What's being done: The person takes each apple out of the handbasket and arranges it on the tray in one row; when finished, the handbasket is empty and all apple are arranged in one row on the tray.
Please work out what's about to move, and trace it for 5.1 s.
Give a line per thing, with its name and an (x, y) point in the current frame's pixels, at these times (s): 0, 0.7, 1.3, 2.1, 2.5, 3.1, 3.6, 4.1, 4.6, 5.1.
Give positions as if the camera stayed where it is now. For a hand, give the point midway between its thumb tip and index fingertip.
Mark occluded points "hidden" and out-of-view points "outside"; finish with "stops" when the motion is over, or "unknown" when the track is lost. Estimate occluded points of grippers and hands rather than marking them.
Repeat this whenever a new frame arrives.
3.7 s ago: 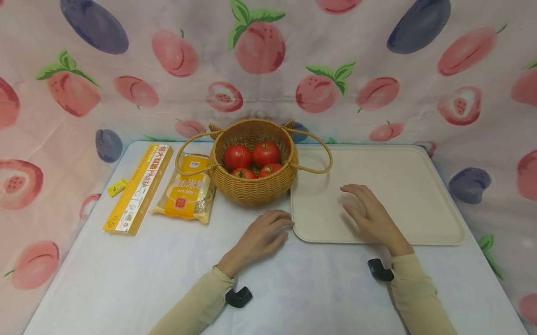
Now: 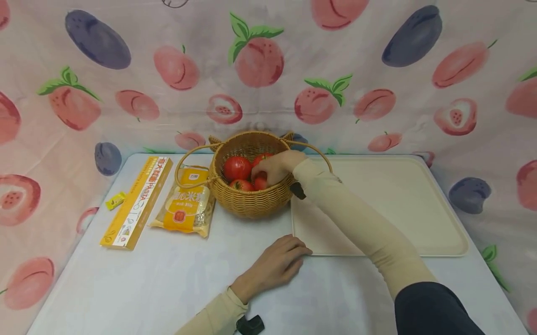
red apple: (262, 182) (261, 178) (264, 173) (269, 167) (275, 167) (295, 177) (313, 190) (325, 198) (333, 204) (334, 206)
left hand: (308, 256) (308, 256) (308, 256) (308, 256) (308, 256) (309, 255) (315, 254) stops
right hand: (260, 183) (258, 179) (258, 173) (266, 166) (274, 167) (295, 178) (313, 191) (322, 197) (329, 203) (328, 206)

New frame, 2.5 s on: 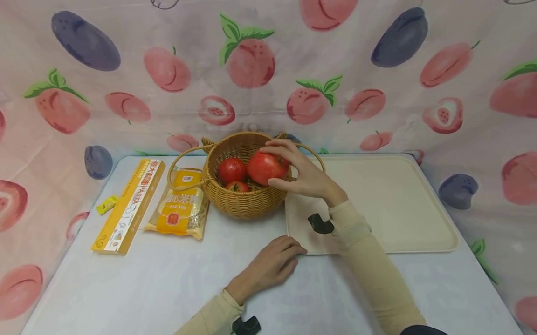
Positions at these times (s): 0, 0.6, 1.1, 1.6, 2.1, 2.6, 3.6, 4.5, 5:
red apple: (268, 167) (287, 177) (306, 190) (318, 197) (326, 203) (327, 205) (323, 203) stops
left hand: (302, 255) (304, 254) (309, 253) stops
right hand: (267, 167) (288, 178) (306, 190) (315, 197) (322, 202) (321, 205) (319, 199) (314, 183) (284, 175)

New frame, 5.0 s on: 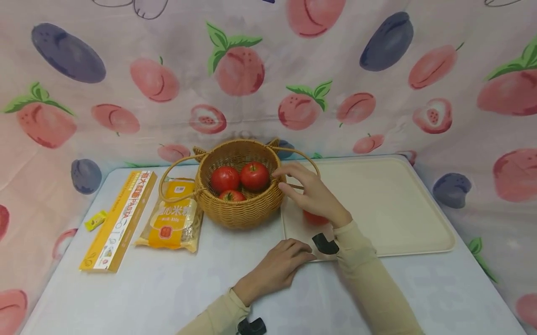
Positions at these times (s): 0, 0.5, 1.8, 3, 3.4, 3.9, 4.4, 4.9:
red apple: (255, 176) (255, 176) (251, 177) (251, 185) (250, 188) (248, 184) (246, 181) (250, 173)
right hand: (278, 182) (258, 177) (241, 175) (245, 185) (244, 190) (242, 188) (241, 183) (242, 173)

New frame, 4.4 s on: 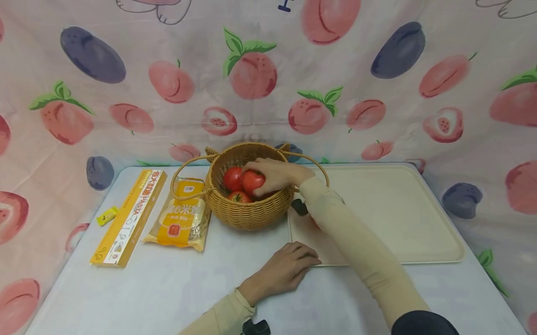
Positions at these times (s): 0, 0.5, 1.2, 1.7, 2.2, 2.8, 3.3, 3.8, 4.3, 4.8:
red apple: (255, 181) (260, 174) (275, 174) (289, 181) (301, 185) (320, 190) (334, 195) (345, 197) (356, 198) (359, 203)
right hand: (249, 183) (251, 174) (267, 170) (281, 176) (295, 181) (314, 187) (327, 191) (338, 192) (349, 195) (351, 199)

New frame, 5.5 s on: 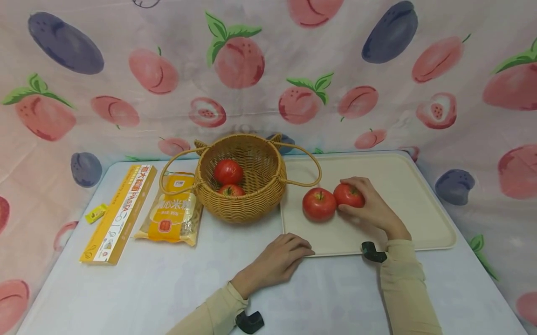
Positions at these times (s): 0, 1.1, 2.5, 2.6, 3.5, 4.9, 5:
right hand: (341, 194) (333, 181) (276, 177) (273, 177) (242, 183) (223, 196) (223, 196)

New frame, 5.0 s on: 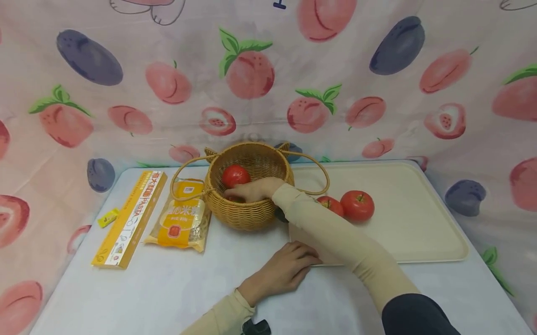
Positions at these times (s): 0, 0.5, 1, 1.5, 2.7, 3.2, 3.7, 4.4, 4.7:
red apple: (236, 198) (236, 197) (236, 191) (238, 188) (255, 180) (265, 179) (281, 176) (303, 180) (312, 184)
right hand: (231, 203) (233, 204) (230, 197) (232, 190) (248, 179) (258, 179) (275, 176) (298, 179) (308, 183)

